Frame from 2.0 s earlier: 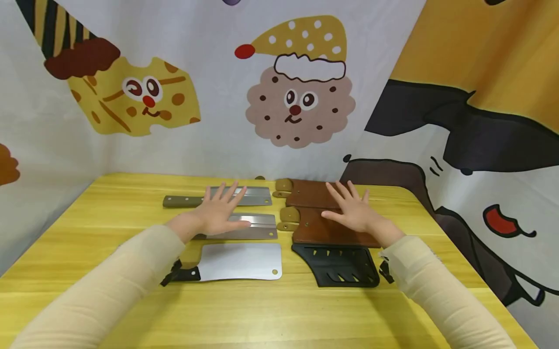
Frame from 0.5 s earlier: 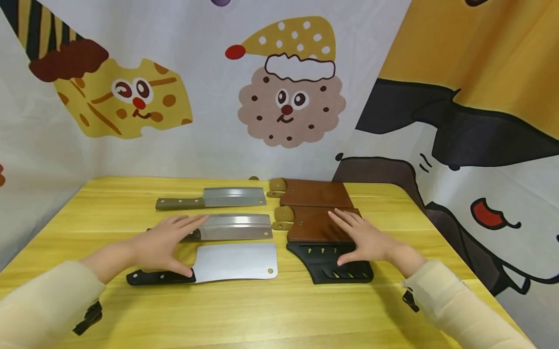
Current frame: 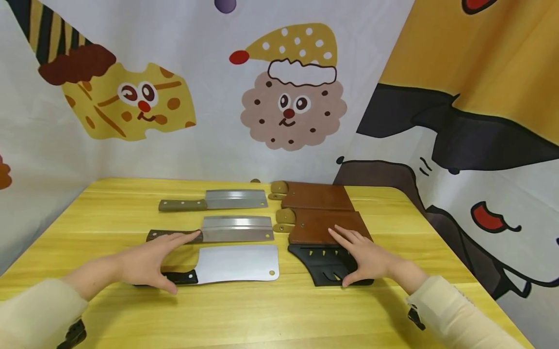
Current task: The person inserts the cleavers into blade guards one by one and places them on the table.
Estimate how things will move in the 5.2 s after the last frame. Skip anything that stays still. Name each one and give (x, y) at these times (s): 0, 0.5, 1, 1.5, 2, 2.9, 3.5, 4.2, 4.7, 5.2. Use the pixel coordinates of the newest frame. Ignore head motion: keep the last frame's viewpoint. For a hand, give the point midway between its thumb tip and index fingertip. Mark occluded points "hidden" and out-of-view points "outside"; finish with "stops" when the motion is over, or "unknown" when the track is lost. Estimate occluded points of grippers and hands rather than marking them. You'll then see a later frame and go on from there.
black-handled cleaver: (218, 267) (218, 267) (216, 266) (214, 257) (222, 246) (227, 249) (227, 250) (242, 252) (247, 256) (261, 259)
black plastic blade guard: (335, 265) (335, 265) (336, 270) (338, 271) (335, 251) (330, 252) (329, 253) (320, 256) (319, 258) (306, 259)
left hand: (191, 261) (180, 278) (168, 281) (163, 273) (170, 262) (175, 263) (177, 264) (193, 266) (200, 269) (215, 272)
right hand: (336, 258) (340, 261) (346, 271) (348, 273) (346, 255) (341, 256) (340, 258) (330, 260) (329, 258) (315, 261)

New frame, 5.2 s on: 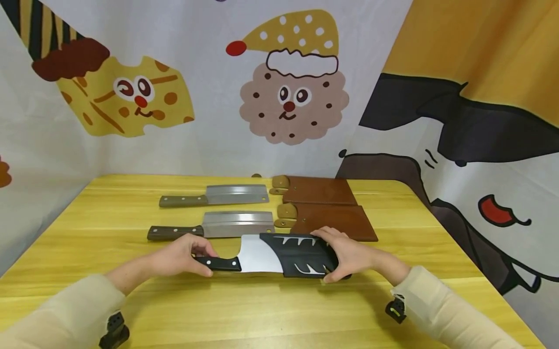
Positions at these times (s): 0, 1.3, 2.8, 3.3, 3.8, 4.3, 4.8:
black-handled cleaver: (261, 256) (262, 271) stops
black plastic blade guard: (307, 256) (291, 267) stops
dark wood-handled cleaver: (218, 226) (218, 226) (218, 226) (219, 224) (217, 224) (217, 218) (225, 212)
left hand: (215, 269) (219, 282) (196, 226) (187, 236) (180, 236) (178, 230) (186, 221)
right hand: (316, 258) (300, 269) (319, 218) (326, 226) (335, 229) (335, 227) (332, 223)

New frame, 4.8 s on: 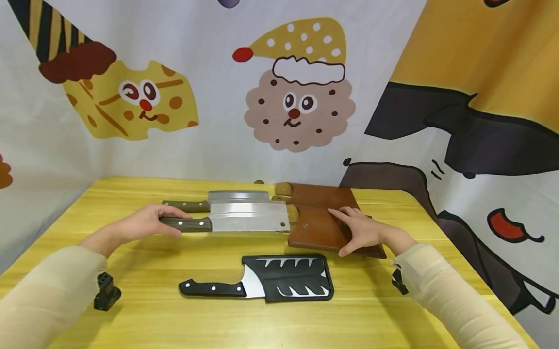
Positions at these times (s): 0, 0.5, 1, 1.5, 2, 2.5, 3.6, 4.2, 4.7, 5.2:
dark wood-handled cleaver: (227, 219) (229, 220) (226, 222) (238, 224) (252, 222) (265, 223) (255, 227) (251, 229) (248, 233) (247, 233)
brown leather blade guard: (331, 230) (329, 230) (327, 230) (320, 227) (316, 224) (310, 222) (295, 226) (289, 230) (286, 233) (285, 233)
left hand: (187, 227) (190, 228) (184, 229) (197, 230) (213, 228) (231, 228) (248, 228) (246, 231) (241, 236) (239, 232)
right hand: (336, 232) (333, 232) (331, 231) (324, 228) (321, 225) (316, 223) (299, 227) (293, 229) stops

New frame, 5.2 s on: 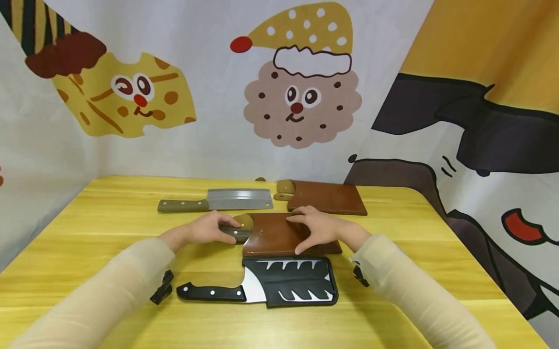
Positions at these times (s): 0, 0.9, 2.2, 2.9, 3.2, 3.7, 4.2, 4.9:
olive wood-handled cleaver: (220, 201) (220, 201) (218, 198) (219, 189) (223, 187) (230, 190) (241, 195) (253, 196)
brown leather blade guard: (321, 196) (321, 196) (316, 197) (315, 194) (314, 193) (310, 194) (306, 196) (298, 198)
left hand: (239, 234) (199, 200) (191, 205) (189, 197) (193, 194) (200, 198) (212, 202) (226, 203)
right hand: (293, 232) (329, 199) (332, 202) (330, 197) (329, 197) (324, 197) (321, 198) (313, 200)

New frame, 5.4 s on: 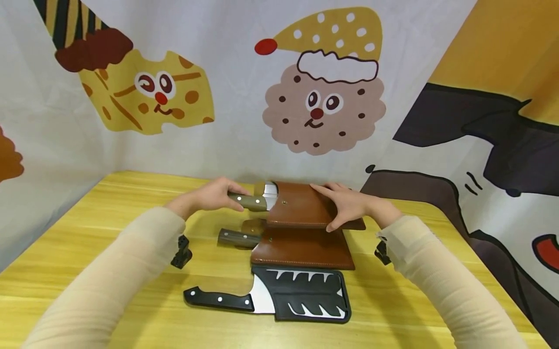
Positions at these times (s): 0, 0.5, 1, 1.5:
olive wood-handled cleaver: (272, 200) (269, 200) (263, 200) (258, 198)
brown leather blade guard: (311, 206) (306, 204) (301, 203) (293, 199)
left hand: (249, 204) (254, 203) (260, 203) (255, 199)

